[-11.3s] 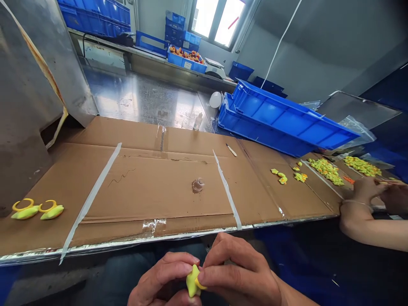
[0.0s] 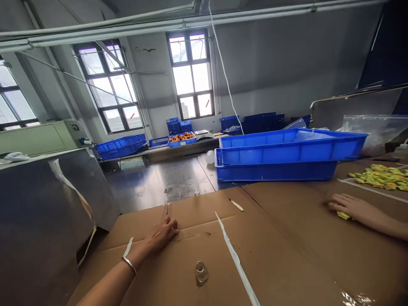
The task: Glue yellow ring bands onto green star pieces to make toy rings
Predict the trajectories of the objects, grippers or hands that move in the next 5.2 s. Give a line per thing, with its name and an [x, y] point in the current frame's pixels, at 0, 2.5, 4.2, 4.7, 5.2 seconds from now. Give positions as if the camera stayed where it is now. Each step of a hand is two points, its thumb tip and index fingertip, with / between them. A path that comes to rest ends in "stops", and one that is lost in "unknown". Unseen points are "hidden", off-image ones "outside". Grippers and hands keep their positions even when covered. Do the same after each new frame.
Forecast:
yellow ring band: hidden outside outside [197, 264] [198, 266]
right hand: [338, 200]/[333, 209] outside outside [199, 260]/[195, 264] [199, 260]/[196, 266]

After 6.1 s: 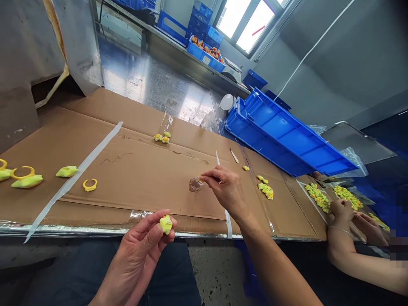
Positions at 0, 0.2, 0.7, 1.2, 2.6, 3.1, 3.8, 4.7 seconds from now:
green star piece: [166, 224] [166, 225] [168, 225] [170, 224] [171, 237] [172, 240] [171, 238] [174, 250]
yellow ring band: [201, 179] [201, 180] [209, 177] [206, 177] [187, 230] [181, 232] [178, 232] [179, 245]
left hand: [163, 221]/[168, 211] [163, 221]/[168, 212] [166, 223]/[169, 210] [173, 227]/[173, 213] [173, 245]/[170, 224] [174, 248]/[172, 228] [175, 244]/[172, 226] [182, 260]/[172, 244]
right hand: [203, 176]/[200, 179] [203, 176]/[200, 179] [212, 172]/[211, 176] [207, 173]/[208, 176] [187, 226]/[188, 224] [181, 230]/[182, 227] [179, 228]/[177, 228] [179, 241]/[175, 248]

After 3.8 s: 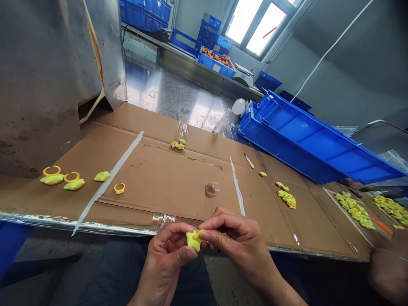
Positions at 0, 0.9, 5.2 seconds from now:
green star piece: [193, 241] [196, 253] outside
yellow ring band: [200, 235] [201, 248] outside
left hand: [197, 247]/[192, 230] [204, 264]/[194, 247] unknown
right hand: [201, 231]/[199, 232] [201, 244]/[198, 250] unknown

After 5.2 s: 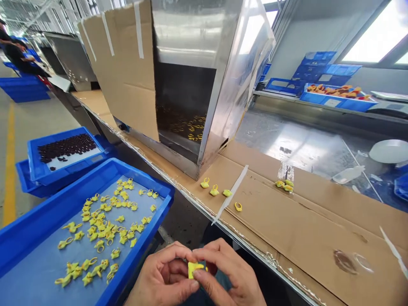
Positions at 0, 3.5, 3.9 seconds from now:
green star piece: [227, 193] outside outside
yellow ring band: [238, 207] outside outside
left hand: [199, 285]/[196, 264] outside/[349, 296] outside
right hand: [201, 270]/[191, 256] outside outside

